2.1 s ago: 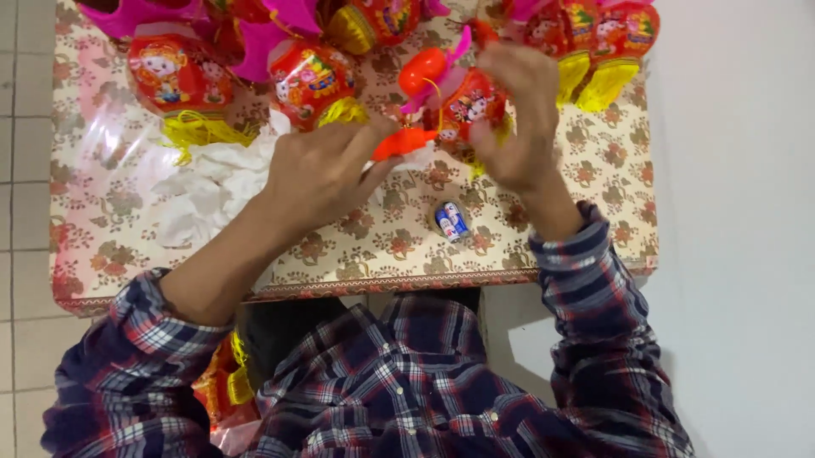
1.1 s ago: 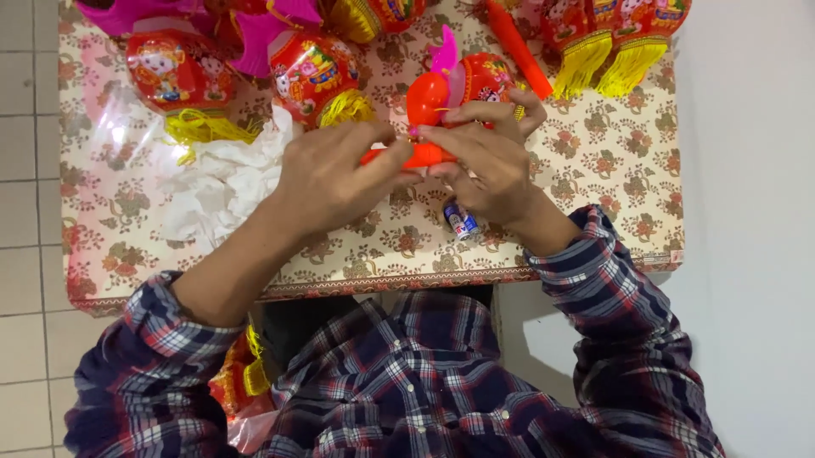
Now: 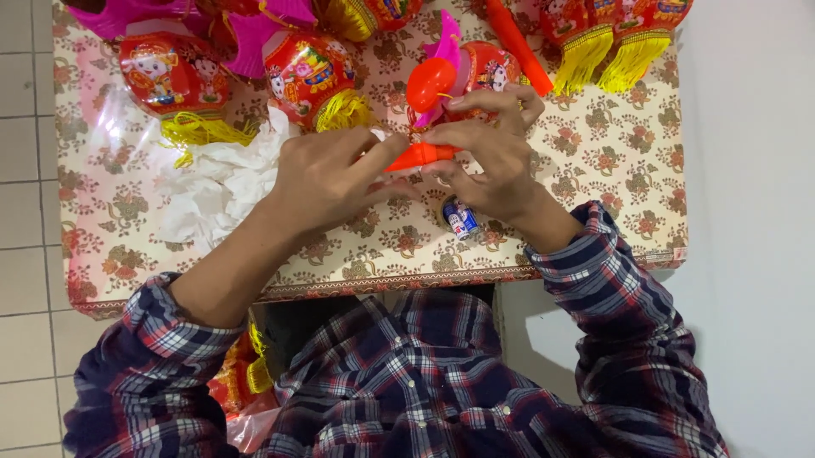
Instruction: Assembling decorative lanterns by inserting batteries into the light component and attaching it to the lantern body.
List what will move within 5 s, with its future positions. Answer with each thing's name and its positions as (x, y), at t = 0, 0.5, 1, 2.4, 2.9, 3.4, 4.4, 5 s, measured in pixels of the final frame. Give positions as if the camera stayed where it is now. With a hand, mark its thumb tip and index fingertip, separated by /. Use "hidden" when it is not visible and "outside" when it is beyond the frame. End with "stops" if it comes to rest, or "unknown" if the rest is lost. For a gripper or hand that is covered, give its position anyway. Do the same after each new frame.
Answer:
orange handle tube: (395, 159) (392, 159) (397, 162) (389, 176) (388, 177) (390, 183) (393, 187) (395, 176)
blue and white battery: (466, 218) (466, 218) (466, 218) (470, 144) (438, 179) (417, 186) hidden hidden
blue and white battery: (456, 220) (456, 220) (456, 220) (458, 174) (432, 201) (432, 197) (433, 188) (438, 171)
left hand: (424, 196)/(397, 147) (421, 177)/(395, 143) (399, 156)/(395, 150) (413, 195)/(400, 170) (415, 193)/(400, 169) (418, 199)/(405, 171) (420, 202)/(412, 173) (419, 192)/(405, 165)
right hand: (427, 164)/(431, 138) (418, 157)/(426, 143) (432, 140)/(440, 137) (472, 167)/(462, 129) (436, 197)/(422, 162) (417, 202)/(399, 165) (428, 205)/(455, 185) (424, 192)/(452, 169)

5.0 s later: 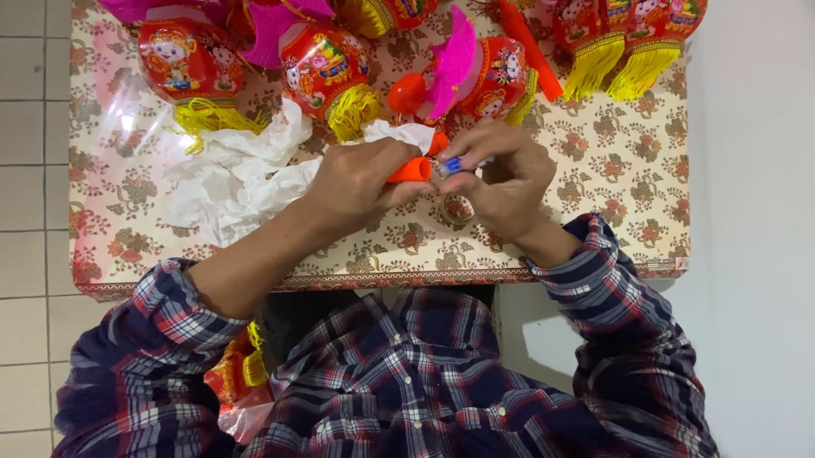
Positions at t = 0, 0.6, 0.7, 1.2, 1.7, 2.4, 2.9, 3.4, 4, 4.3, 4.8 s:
red lantern with pink top and yellow tassel: (488, 76) (488, 76) (488, 76) (486, 71) (487, 55) stops
orange handle tube: (406, 170) (403, 182) (407, 173) (376, 151) (398, 146) (410, 139) (413, 151) (401, 154) (404, 149) (401, 153) (396, 152)
orange handle cap: (438, 142) (436, 146) (436, 147) (434, 149) (478, 109) (460, 131) (445, 147) (439, 151) (445, 146) stops
blue and white battery: (451, 165) (430, 171) (427, 172) (391, 144) (412, 138) (434, 134) hidden hidden hidden hidden hidden
left hand: (430, 187)/(417, 160) (437, 186)/(411, 173) (433, 188)/(408, 172) (415, 154)/(402, 122) (417, 150)/(404, 133) (412, 148)/(411, 124) (408, 154)/(415, 139) (414, 161)/(414, 134) (412, 158)/(410, 128) (418, 175)/(412, 137) (419, 174)/(394, 136)
right hand: (437, 185)/(465, 164) (420, 234)/(408, 180) (442, 221)/(423, 160) (448, 156)/(429, 135) (462, 114)/(472, 92) (452, 150)/(450, 116) (432, 159)/(439, 145) (436, 162)/(436, 146) (441, 150)/(442, 130) (442, 152)/(441, 133) (450, 150)/(447, 130)

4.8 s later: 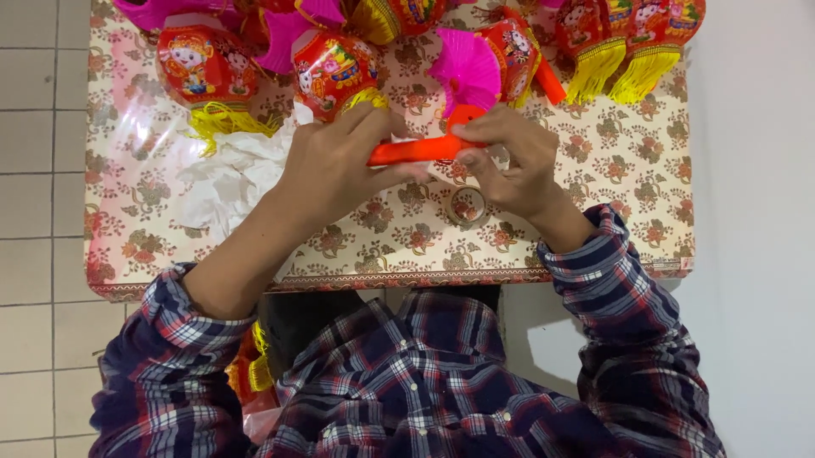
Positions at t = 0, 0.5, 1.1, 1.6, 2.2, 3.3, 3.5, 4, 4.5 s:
red lantern with pink top and yellow tassel: (494, 64) (494, 64) (494, 64) (494, 64) (494, 64) (489, 63) (491, 67) (479, 83) (467, 107)
orange handle tube: (405, 151) (406, 146) (407, 146) (408, 143) (410, 151) (405, 112) (395, 99) (363, 79) (364, 85)
orange handle cap: (455, 148) (457, 146) (456, 145) (456, 143) (446, 150) (440, 94) (423, 72) (376, 35) (381, 43)
left hand: (427, 173)/(402, 136) (423, 155)/(413, 129) (427, 156)/(420, 128) (425, 150)/(417, 127) (429, 162)/(421, 134) (392, 121)/(397, 100) (379, 119)/(391, 90) (358, 108)/(360, 62) (360, 112)/(372, 83)
right hand: (458, 149)/(454, 130) (458, 148)/(457, 132) (460, 148)/(460, 131) (461, 152)/(459, 136) (451, 159)/(451, 144) (535, 93)/(535, 54) (514, 97)/(497, 34) (471, 106)/(508, 40) (506, 102)/(505, 53)

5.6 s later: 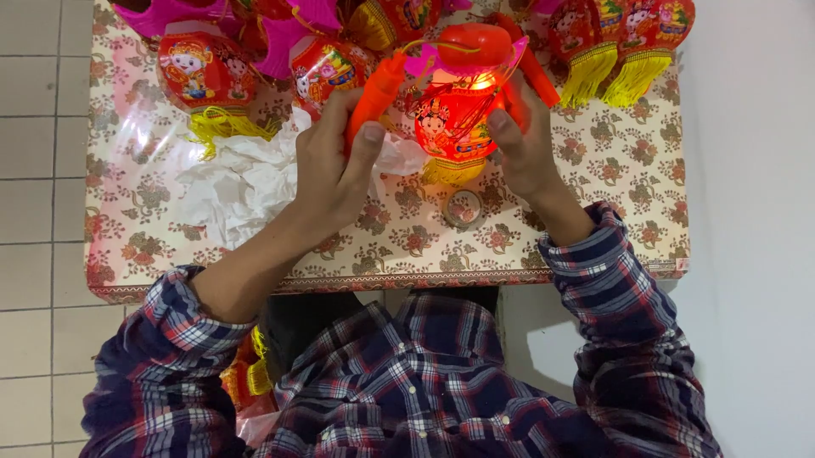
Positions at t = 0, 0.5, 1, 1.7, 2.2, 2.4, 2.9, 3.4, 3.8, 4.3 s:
red lantern with pink top and yellow tassel: (461, 112) (470, 85) (476, 71) (486, 62) stops
orange handle tube: (368, 108) (372, 113) (397, 154) (414, 147) (407, 154) (412, 148) (401, 156) (405, 150) (400, 154) (408, 145)
orange handle cap: (391, 70) (397, 77) (431, 144) (441, 145) (445, 149) (448, 146) (442, 149) stops
left hand: (374, 126)/(378, 104) (378, 121)/(389, 108) (411, 155)/(411, 139) (413, 152)/(421, 135) (425, 172)/(414, 132) (418, 155)/(413, 131) (422, 183)/(406, 139) (418, 159)/(415, 131) (422, 179)/(416, 138) (418, 153)/(406, 134)
right hand: (491, 108)/(481, 51) (480, 95)/(492, 48) (490, 107)/(481, 68) (428, 159)/(435, 135) (432, 159)/(445, 142) (442, 156)/(448, 146) (430, 166)/(438, 140) (435, 156)/(443, 133) (430, 162)/(429, 135) (433, 154)/(434, 128)

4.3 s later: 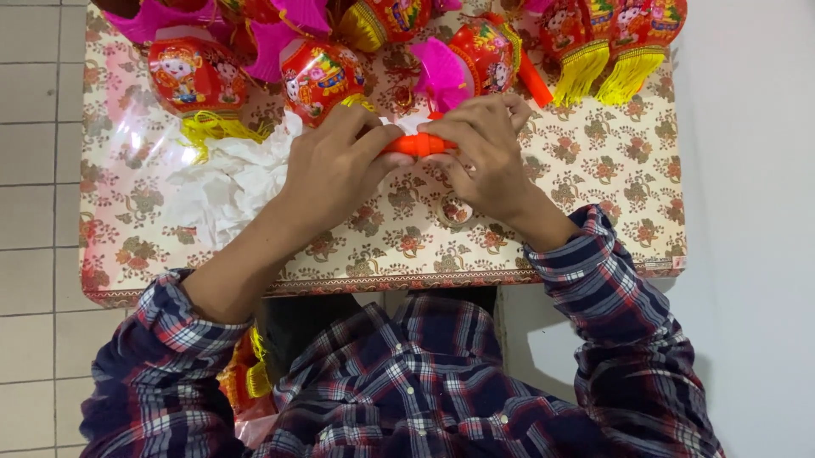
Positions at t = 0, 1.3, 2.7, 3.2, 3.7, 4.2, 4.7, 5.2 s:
orange handle tube: (399, 146) (385, 146) (412, 157) (384, 146) (387, 135) (402, 162) (403, 164) (400, 154)
orange handle cap: (432, 144) (430, 145) hidden hidden (395, 169) (410, 160) (424, 151) (439, 141)
blue and white battery: hidden hidden hidden hidden (475, 182) (462, 205) stops
blue and white battery: hidden (417, 133) (450, 208) stops
left hand: (409, 154)/(396, 135) (405, 151)/(395, 128) (413, 148)/(411, 144) (412, 142)/(411, 164) (406, 142)/(392, 121) (400, 181)/(391, 161) (399, 167)/(407, 152) (416, 176)/(411, 115)
right hand: (424, 155)/(425, 129) (413, 159)/(418, 132) (440, 179)/(429, 163) (426, 183)/(417, 168) (483, 175)/(471, 175) (464, 205)/(458, 186) (438, 176)/(431, 142) (442, 147)/(449, 136)

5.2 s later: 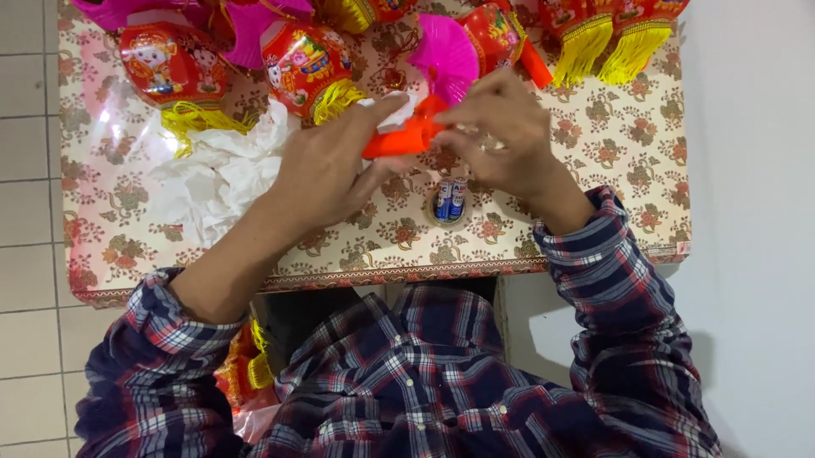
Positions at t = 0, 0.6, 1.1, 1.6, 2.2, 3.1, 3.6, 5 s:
red lantern with pink top and yellow tassel: (474, 46) (474, 46) (474, 46) (474, 46) (474, 46) (474, 46) (474, 46) (457, 86)
orange handle tube: (390, 144) (388, 129) (393, 140) (383, 125) (380, 128) (396, 130) (389, 132) (340, 75)
orange handle cap: (430, 130) (429, 124) (427, 132) (439, 120) (442, 121) (446, 119) (439, 127) (363, 31)
left hand: (407, 167)/(401, 102) (388, 134)/(385, 117) (381, 135)/(380, 165) (388, 134)/(385, 113) (382, 126)/(376, 103) (370, 127)/(383, 84) (404, 147)/(384, 126) (325, 92)/(334, 68)
right hand: (435, 135)/(442, 123) (446, 126)/(451, 110) (439, 128)/(441, 120) (450, 121)/(456, 106) (456, 122)/(459, 113) (466, 116)/(465, 107) (455, 120)/(458, 119) (456, 127)/(473, 43)

